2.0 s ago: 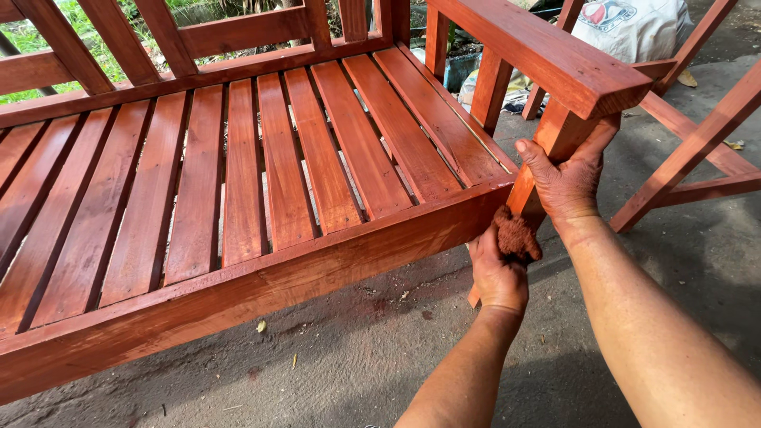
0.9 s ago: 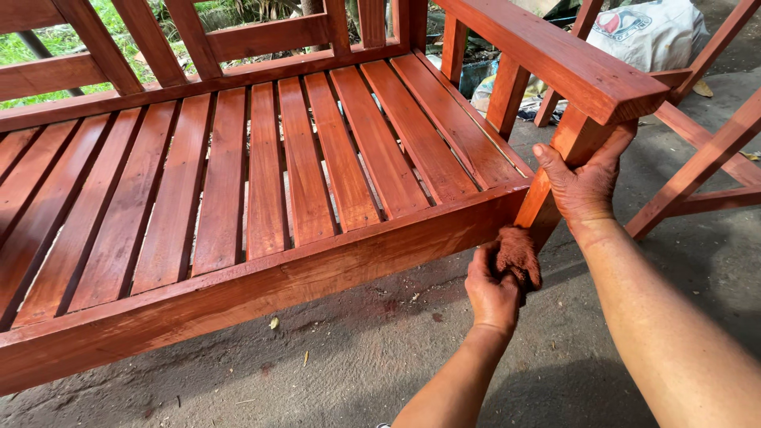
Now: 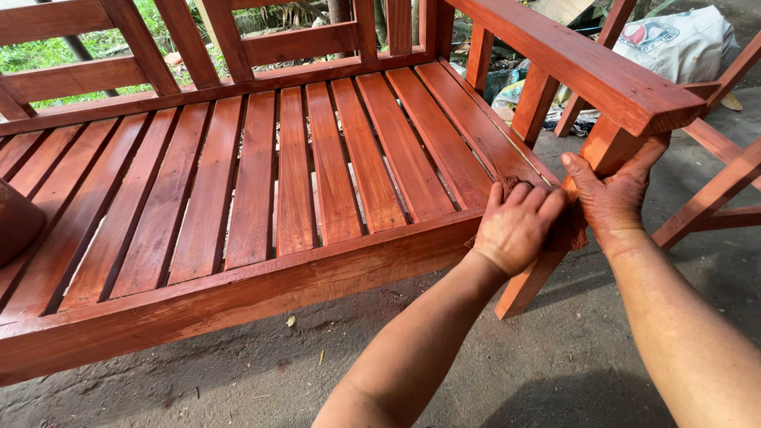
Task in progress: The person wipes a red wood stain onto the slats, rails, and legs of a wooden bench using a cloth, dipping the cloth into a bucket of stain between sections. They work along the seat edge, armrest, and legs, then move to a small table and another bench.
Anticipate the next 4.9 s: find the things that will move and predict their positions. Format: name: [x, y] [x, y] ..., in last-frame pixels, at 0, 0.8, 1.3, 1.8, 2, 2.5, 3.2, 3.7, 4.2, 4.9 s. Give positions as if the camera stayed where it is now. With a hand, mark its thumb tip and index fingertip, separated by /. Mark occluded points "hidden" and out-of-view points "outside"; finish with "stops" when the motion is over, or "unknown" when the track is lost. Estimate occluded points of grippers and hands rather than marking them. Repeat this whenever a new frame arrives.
red-brown staining cloth: [559, 221] [417, 247] [209, 307] [319, 280] [389, 265] [516, 231] [454, 242] [298, 303] [193, 332] [413, 254]
left hand: [546, 229]/[560, 202] [408, 283]/[429, 256] [211, 330]/[223, 301] [317, 301]/[324, 275] [393, 300]/[404, 267] [515, 272]/[516, 261] [454, 286]/[455, 280] [287, 337]/[312, 319] [186, 358]/[207, 336] [428, 300]/[425, 291]
right hand: [565, 163]/[646, 123] [539, 193]/[591, 162] [464, 190]/[470, 173] [496, 191]/[491, 182] [527, 195]/[519, 187] [601, 223]/[591, 216] [517, 212]/[507, 209] [432, 195]/[421, 196] [422, 182]/[410, 184] [543, 191]/[529, 187]

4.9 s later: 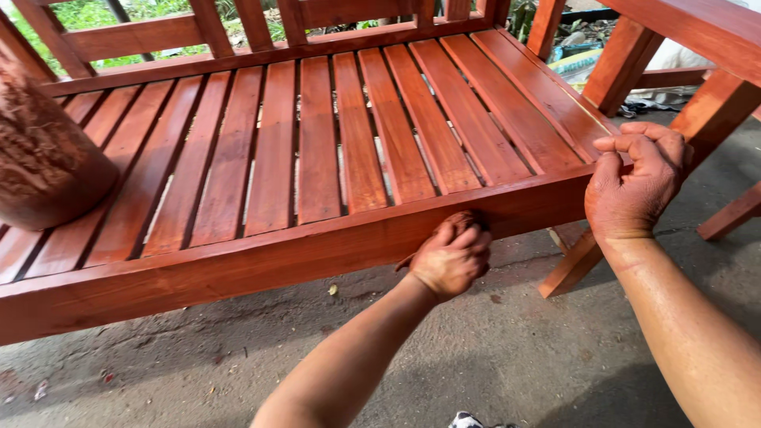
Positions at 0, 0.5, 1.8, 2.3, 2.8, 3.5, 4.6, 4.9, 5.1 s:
red-brown staining cloth: [461, 228] [576, 208] [512, 230] [430, 254] [523, 225] [512, 221] [509, 222] [437, 242] [373, 260]
left hand: [476, 275]/[472, 266] [582, 251]/[576, 250] [507, 271]/[499, 273] [417, 255]/[429, 253] [531, 263]/[524, 257] [510, 267]/[504, 265] [507, 265]/[504, 262] [436, 280]/[440, 277] [365, 294]/[379, 284]
right hand: [616, 163]/[601, 158] [640, 180]/[623, 179] [607, 167]/[591, 168] [610, 171]/[596, 171] [666, 183]/[647, 181] [620, 182]/[606, 181] [613, 175]/[598, 175] [534, 159]/[521, 163] [480, 154]/[467, 158]

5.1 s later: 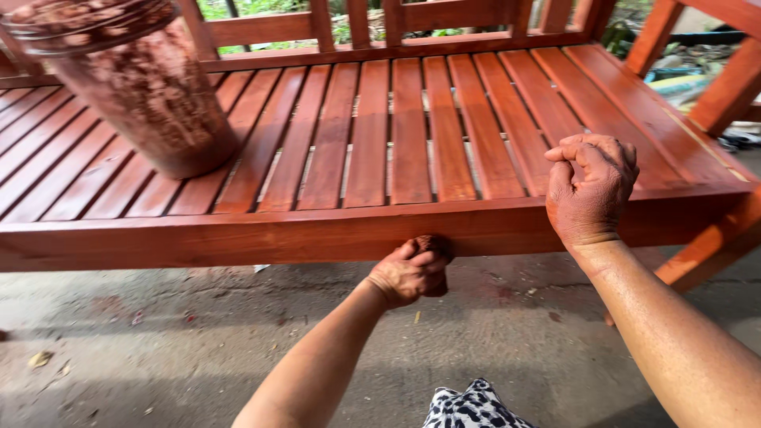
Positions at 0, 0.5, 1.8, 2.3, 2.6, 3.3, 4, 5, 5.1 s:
red-brown staining cloth: [433, 256] [246, 282] [365, 228] [554, 228] [668, 223] [542, 234] [221, 256] [111, 119] [105, 93]
left hand: [421, 287]/[436, 279] [243, 296]/[253, 273] [393, 248]/[349, 220] [556, 243]/[560, 211] [696, 254]/[678, 210] [525, 254]/[537, 220] [178, 244]/[163, 238] [62, 109]/[18, 80] [67, 89]/[30, 60]
right hand: [568, 163]/[553, 166] [469, 154]/[457, 160] [576, 161]/[563, 162] [705, 182]/[687, 177] [759, 198]/[744, 193] [671, 176]/[656, 174] [437, 143]/[428, 149] [217, 123]/[184, 38] [216, 123]/[174, 43]

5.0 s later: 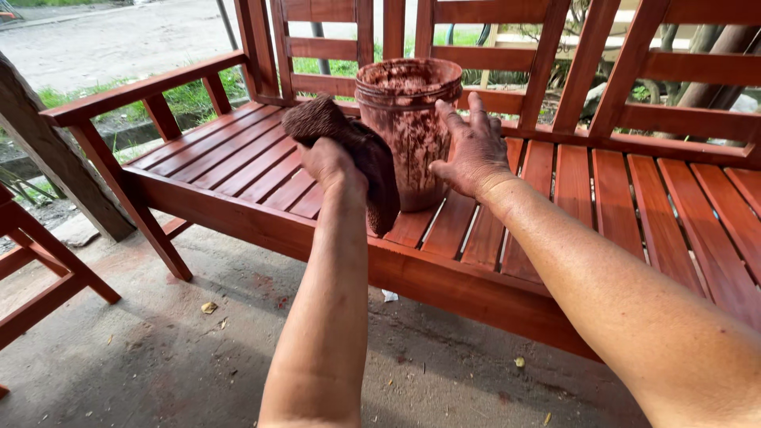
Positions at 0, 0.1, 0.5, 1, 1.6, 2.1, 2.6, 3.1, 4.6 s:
red-brown staining cloth: [354, 149] [358, 129] [348, 88] [379, 128] [417, 145] [663, 187] outside outside outside
stain-splattered plastic bucket: [410, 131] [410, 131] [411, 134] [422, 127] [473, 137] outside outside outside outside
left hand: [330, 135]/[312, 109] [338, 122]/[323, 97] [299, 62]/[306, 86] [380, 95]/[351, 93] [415, 104]/[404, 96] [719, 115]/[709, 116] outside outside outside
right hand: [433, 172]/[438, 103] [431, 172]/[428, 105] [440, 153]/[425, 89] [440, 114]/[450, 108] [507, 129]/[500, 131] outside outside outside outside

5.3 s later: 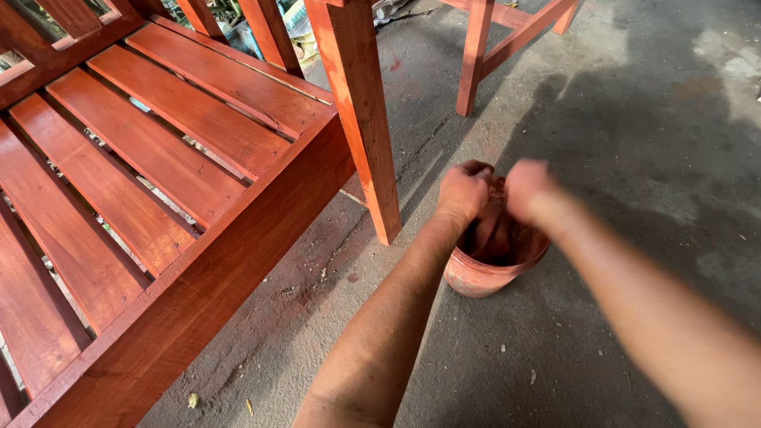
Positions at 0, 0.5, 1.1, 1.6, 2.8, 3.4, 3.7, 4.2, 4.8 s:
red-brown staining cloth: [492, 216] [516, 187] [499, 219] [540, 143] [530, 175] [528, 192] [526, 190] [521, 186] [513, 197]
left hand: [488, 170]/[489, 168] [476, 203]/[468, 195] [477, 190]/[488, 176] [501, 163]/[490, 159] [499, 175]/[485, 172] [515, 146]/[487, 139] [509, 150]/[522, 162] [504, 153]/[499, 150] [490, 178]/[489, 182]
right hand: [515, 198]/[514, 193] [550, 113]/[548, 106] [520, 212]/[513, 207] [595, 72]/[591, 63] [569, 125]/[561, 122] [545, 160]/[519, 160] [542, 156]/[516, 159] [533, 149]/[515, 157] [520, 167]/[523, 171]

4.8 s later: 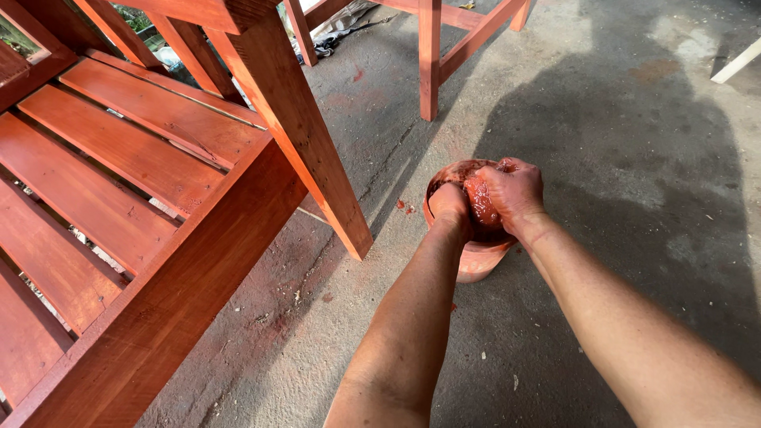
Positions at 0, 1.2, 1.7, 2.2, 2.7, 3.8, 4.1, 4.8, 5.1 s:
red-brown staining cloth: [480, 200] [494, 200] [496, 207] [461, 185] [443, 199] [392, 229] [379, 240] [384, 250] [373, 253]
left hand: [456, 183]/[457, 186] [468, 187]/[473, 188] [473, 181]/[484, 188] [445, 176]/[426, 159] [430, 185]/[418, 168] [344, 227]/[375, 226] [343, 244]/[376, 226] [335, 215]/[333, 219] [319, 212]/[316, 209]
right hand: [482, 170]/[486, 173] [488, 174]/[492, 173] [495, 173]/[498, 170] [477, 180]/[481, 159] [456, 179]/[458, 165] [388, 191]/[383, 177] [386, 207]/[382, 198] [388, 265]/[385, 249] [370, 265]/[373, 252]

